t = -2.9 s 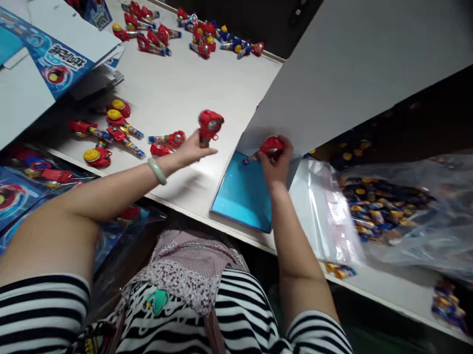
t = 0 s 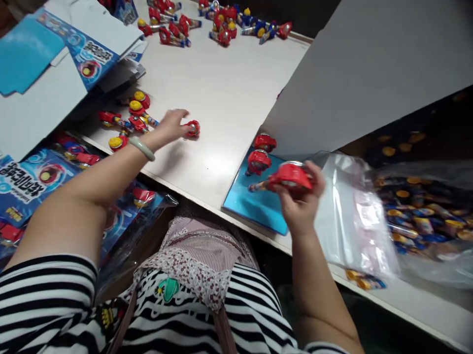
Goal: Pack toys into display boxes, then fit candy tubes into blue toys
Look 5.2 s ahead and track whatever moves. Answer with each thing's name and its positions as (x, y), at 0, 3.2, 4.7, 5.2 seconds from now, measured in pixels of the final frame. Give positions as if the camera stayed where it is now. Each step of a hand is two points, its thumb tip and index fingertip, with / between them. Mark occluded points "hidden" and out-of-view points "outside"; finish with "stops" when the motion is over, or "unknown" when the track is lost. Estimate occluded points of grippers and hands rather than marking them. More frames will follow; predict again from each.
red spinning top toy: (290, 178) (204, 160) stops
red spinning top toy: (191, 130) (195, 178) stops
blue spinning top toy: hidden (306, 139) hidden (240, 126)
blue spinning top toy: hidden (344, 146) (256, 141) (255, 140)
left hand: (198, 135)/(193, 126) (321, 125)/(310, 119) unknown
right hand: (272, 185)/(301, 162) (355, 143)/(355, 137) (256, 146)/(253, 127) (257, 145)/(254, 127)

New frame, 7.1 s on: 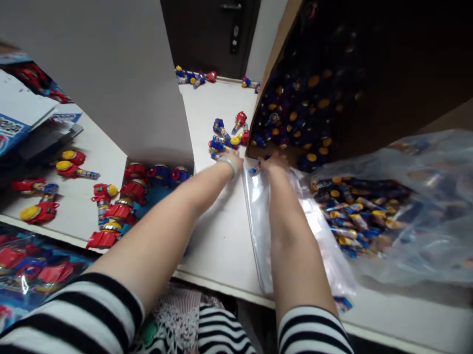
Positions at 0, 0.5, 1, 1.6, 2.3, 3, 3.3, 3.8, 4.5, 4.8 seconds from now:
blue spinning top toy: (224, 155) (233, 176) (122, 187) (148, 182) (150, 189) stops
blue spinning top toy: (262, 167) (287, 156) (228, 190) (186, 190) (167, 190) (170, 193) stops
blue spinning top toy: hidden hidden hidden hidden hidden (218, 134) (227, 175) (138, 217) (110, 222) (116, 215)
blue spinning top toy: hidden hidden hidden hidden hidden hidden hidden (165, 253) (197, 256) (199, 259)
left hand: (238, 170)/(242, 160) (242, 173)/(246, 166) (130, 193)/(135, 179) (146, 197)/(159, 181) (148, 191)/(157, 183) (134, 183)/(146, 177) (146, 181)/(156, 167) (172, 201)/(160, 188) (139, 213)/(138, 191) (143, 207)/(140, 191)
right hand: (260, 157)/(273, 153) (285, 148)/(285, 154) (238, 179)/(229, 179) (183, 197)/(190, 172) (170, 203)/(168, 182) (219, 148)/(223, 141) (225, 186)/(227, 173) (179, 254)/(166, 238) (208, 253)/(200, 224) (196, 265)/(204, 237)

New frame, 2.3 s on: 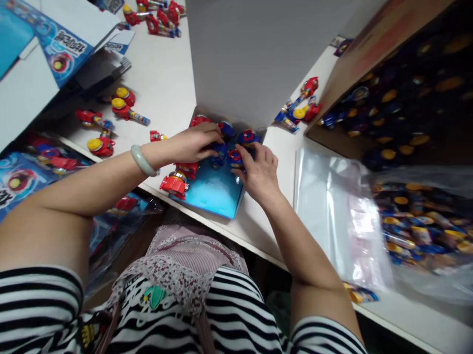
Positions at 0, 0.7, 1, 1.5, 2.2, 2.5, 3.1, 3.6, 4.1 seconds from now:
blue spinning top toy: hidden (285, 106) (303, 156) (245, 169) (211, 165) (212, 161) (212, 166) (218, 163) (221, 169)
blue spinning top toy: hidden hidden hidden (232, 216) (263, 226) (260, 230) (259, 212) (257, 214) (253, 214)
left hand: (217, 153)/(224, 146) (211, 141)/(225, 138) (241, 142)/(248, 129) (264, 171)/(242, 154) (214, 174)/(217, 151) (219, 170)/(215, 152) (223, 174)/(222, 153) (216, 177)/(221, 165) (217, 177)/(224, 164)
right hand: (234, 171)/(235, 149) (278, 121)/(284, 114) (291, 167)/(297, 152) (240, 221)/(236, 205) (279, 230)/(262, 199) (259, 235)/(261, 212) (248, 216)/(261, 197) (248, 216)/(259, 200) (243, 216)/(255, 200)

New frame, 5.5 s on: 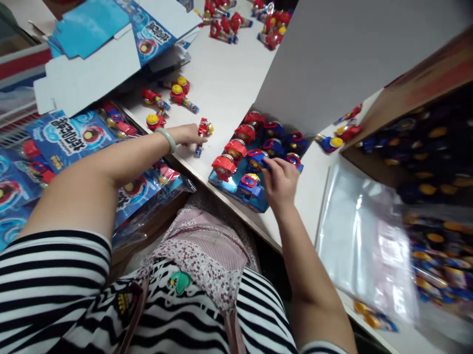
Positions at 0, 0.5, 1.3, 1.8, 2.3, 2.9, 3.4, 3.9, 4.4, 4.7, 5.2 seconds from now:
blue cardboard display box: (253, 169) (253, 169) (253, 169) (253, 169) (253, 169) (253, 169) (258, 160) (256, 162) (257, 164) (260, 159) (258, 160)
red spinning top toy: (204, 131) (239, 81) (289, 186) (288, 182) (288, 178) (288, 178) (288, 178) hidden hidden hidden hidden
red spinning top toy: (155, 121) (155, 121) (162, 113) (290, 174) (280, 203) stops
left hand: (207, 144)/(198, 142) (224, 117)/(223, 100) (179, 106)/(169, 107) (309, 146)/(304, 145) (248, 188)/(263, 175) (285, 73)/(286, 48) (266, 98)/(276, 89) (241, 138)/(253, 120) (233, 143)/(244, 127) (236, 142)/(241, 131) (244, 128)/(238, 140)
right hand: (265, 169)/(263, 157) (262, 127)/(289, 86) (273, 189)/(284, 172) (282, 185)/(318, 139) (270, 207)/(281, 190) (402, 139)/(400, 113) (355, 142)/(342, 121) (307, 179)/(308, 151) (299, 185)/(302, 158) stops

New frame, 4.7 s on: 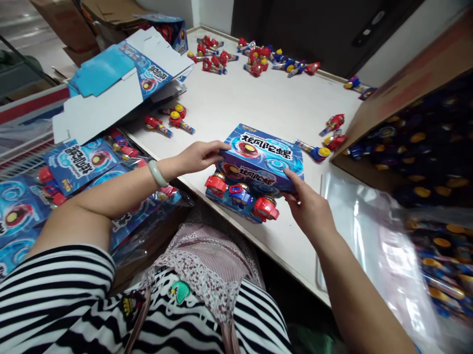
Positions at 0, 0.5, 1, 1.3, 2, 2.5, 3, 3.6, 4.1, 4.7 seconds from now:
blue cardboard display box: (253, 172) (251, 173) (252, 175) (252, 169) (247, 172) (247, 165) (254, 184) (264, 191) (264, 196) (267, 197)
clear plastic bag: (373, 251) (373, 251) (373, 251) (373, 251) (373, 251) (373, 251) (373, 251) (373, 253) (384, 264) (427, 256)
left hand: (224, 159)/(229, 149) (230, 147)/(228, 156) (231, 160)/(222, 161) (227, 169)/(217, 165) (259, 141)/(258, 133) (234, 167)/(228, 146) (243, 206)/(244, 199) (260, 205)/(257, 204) (262, 204)/(262, 204) (404, 192)/(429, 160)
right hand: (286, 194)/(284, 170) (286, 195)/(282, 170) (281, 203)/(277, 179) (276, 206)/(271, 184) (242, 225)/(240, 216) (301, 166)/(290, 165) (334, 170)/(324, 169) (376, 254)/(374, 253) (382, 249)/(374, 241) (300, 198)/(289, 190)

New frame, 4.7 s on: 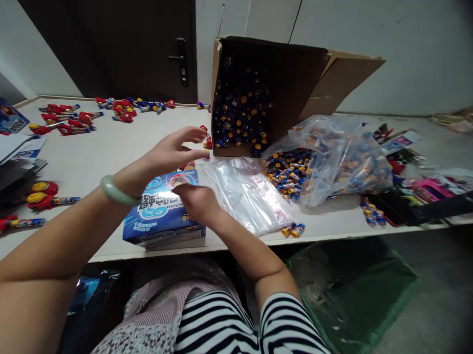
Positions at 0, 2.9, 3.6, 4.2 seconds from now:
clear plastic bag: (225, 182) (172, 161) stops
left hand: (205, 158)/(207, 138) (150, 194)/(146, 191) (147, 170)/(144, 170) (141, 178)/(139, 176)
right hand: (180, 192)/(172, 192) (212, 188)/(212, 184) (206, 166)/(208, 167) (207, 174)/(203, 175)

